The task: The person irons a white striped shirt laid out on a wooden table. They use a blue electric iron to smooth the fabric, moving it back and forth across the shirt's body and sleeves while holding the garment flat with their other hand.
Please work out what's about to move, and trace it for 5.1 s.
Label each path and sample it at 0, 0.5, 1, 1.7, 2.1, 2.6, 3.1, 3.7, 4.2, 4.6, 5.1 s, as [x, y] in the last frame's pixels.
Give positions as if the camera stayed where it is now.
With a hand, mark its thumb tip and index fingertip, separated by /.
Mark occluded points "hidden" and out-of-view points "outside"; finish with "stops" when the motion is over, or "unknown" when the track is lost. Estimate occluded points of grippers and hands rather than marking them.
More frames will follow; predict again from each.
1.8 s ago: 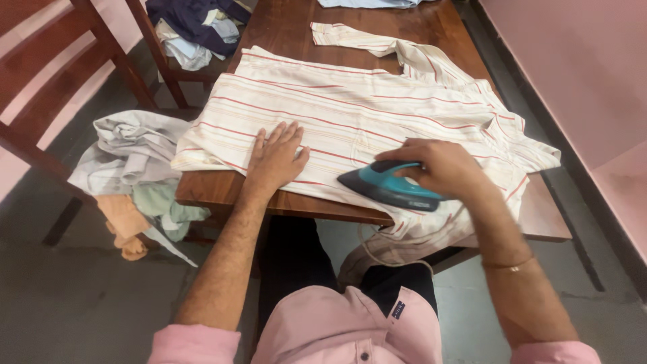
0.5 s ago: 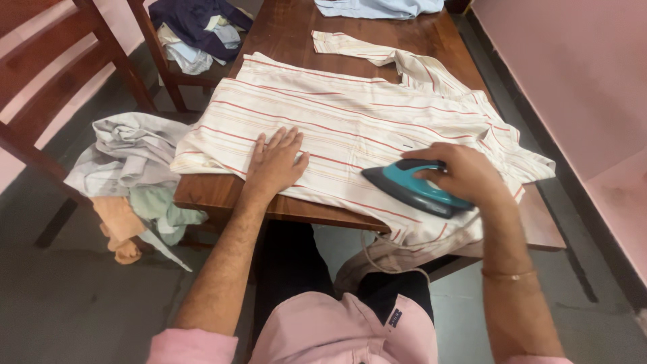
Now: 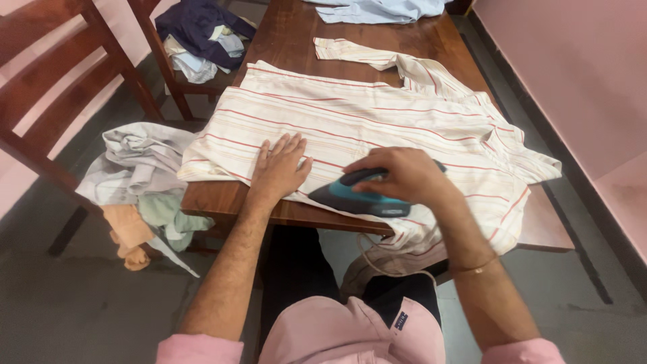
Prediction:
teal and black electric iron: [364, 195] [435, 189] [360, 198] [423, 174] [418, 164] [422, 176] [372, 151] [419, 177] [370, 169] [418, 174] [372, 162]
right hand: [357, 192]/[345, 171] [425, 173]/[423, 156] [349, 191]/[341, 174] [413, 154]/[420, 139] [408, 141]/[414, 129] [413, 155]/[418, 142] [360, 129]/[365, 116] [407, 157]/[411, 146] [358, 144]/[370, 136] [420, 135]/[431, 149] [367, 125]/[383, 137]

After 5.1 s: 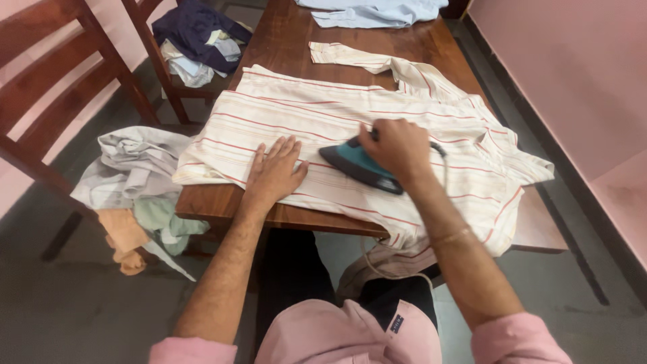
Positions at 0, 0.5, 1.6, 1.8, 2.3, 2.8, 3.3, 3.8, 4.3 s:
teal and black electric iron: [367, 165] [376, 164] [363, 161] [397, 169] [384, 165] [381, 170] [397, 168] [369, 165] [420, 176]
right hand: [362, 128]/[378, 139] [378, 124]/[389, 138] [358, 120]/[374, 133] [393, 131]/[408, 142] [381, 126]/[397, 140] [376, 132]/[391, 140] [394, 130]/[411, 143] [367, 127]/[382, 139] [418, 139]/[434, 151]

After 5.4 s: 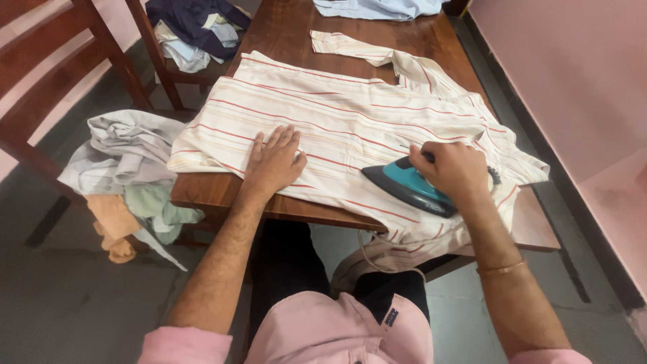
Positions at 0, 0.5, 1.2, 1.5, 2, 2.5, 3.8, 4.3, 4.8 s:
teal and black electric iron: [411, 186] [385, 187] [376, 180] [378, 185] [439, 188] [471, 172] [466, 184] [469, 171] [406, 164]
right hand: [409, 150]/[423, 158] [379, 154]/[393, 161] [369, 146]/[382, 154] [373, 153]/[386, 160] [442, 154]/[450, 161] [483, 130]/[499, 148] [470, 152]/[477, 153] [476, 133]/[489, 146] [402, 131]/[416, 141]

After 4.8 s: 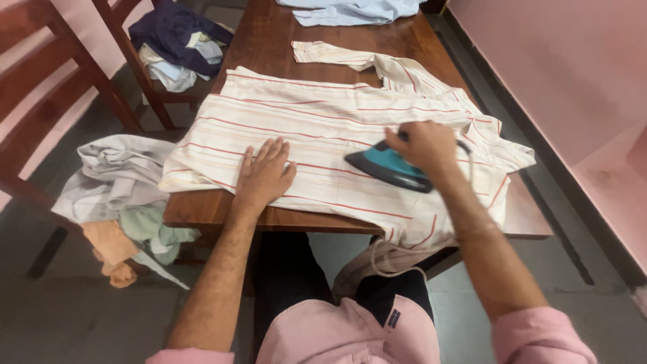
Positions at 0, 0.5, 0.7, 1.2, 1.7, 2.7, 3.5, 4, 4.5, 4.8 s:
teal and black electric iron: [392, 165] [377, 156] [389, 159] [422, 169] [341, 136] [355, 152] [385, 155] [386, 151] [409, 158] [368, 166]
right hand: [385, 133]/[400, 141] [367, 124]/[382, 133] [385, 145]/[388, 129] [431, 153]/[428, 133] [347, 118]/[344, 99] [363, 136]/[357, 118] [390, 139]/[387, 123] [394, 134]/[388, 120] [424, 143]/[416, 127] [384, 152]/[369, 136]

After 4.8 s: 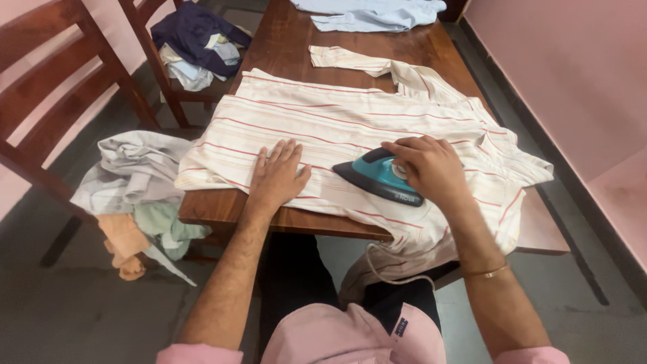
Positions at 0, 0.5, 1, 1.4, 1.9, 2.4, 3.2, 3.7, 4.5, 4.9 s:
teal and black electric iron: [382, 176] [428, 188] [367, 170] [395, 179] [389, 169] [403, 170] [475, 187] [471, 172] [413, 168] [404, 177]
right hand: [398, 163]/[385, 146] [446, 171]/[438, 154] [378, 156]/[368, 139] [409, 164]/[403, 147] [400, 156]/[397, 138] [416, 156]/[410, 135] [485, 176]/[490, 150] [481, 160]/[485, 138] [423, 156]/[422, 133] [416, 166]/[407, 141]

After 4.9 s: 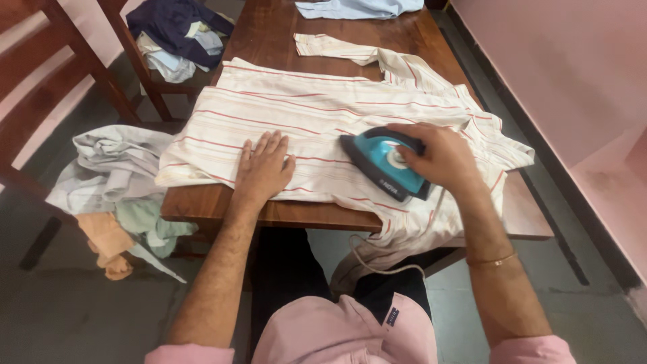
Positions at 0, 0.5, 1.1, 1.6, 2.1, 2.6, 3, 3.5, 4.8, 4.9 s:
teal and black electric iron: [388, 164] [327, 148] [377, 124] [373, 117] [399, 118] [317, 121] [366, 121] [304, 119] [256, 101] [252, 99]
left hand: [293, 160]/[285, 138] [283, 157]/[264, 134] [284, 160]/[270, 137] stops
right hand: [400, 152]/[391, 127] [338, 139]/[324, 113] [384, 111]/[382, 89] [381, 105]/[376, 82] [403, 107]/[400, 85] [324, 109]/[313, 87] [377, 110]/[368, 88] [308, 105]/[297, 85] [282, 97]/[270, 70] [276, 96]/[266, 69]

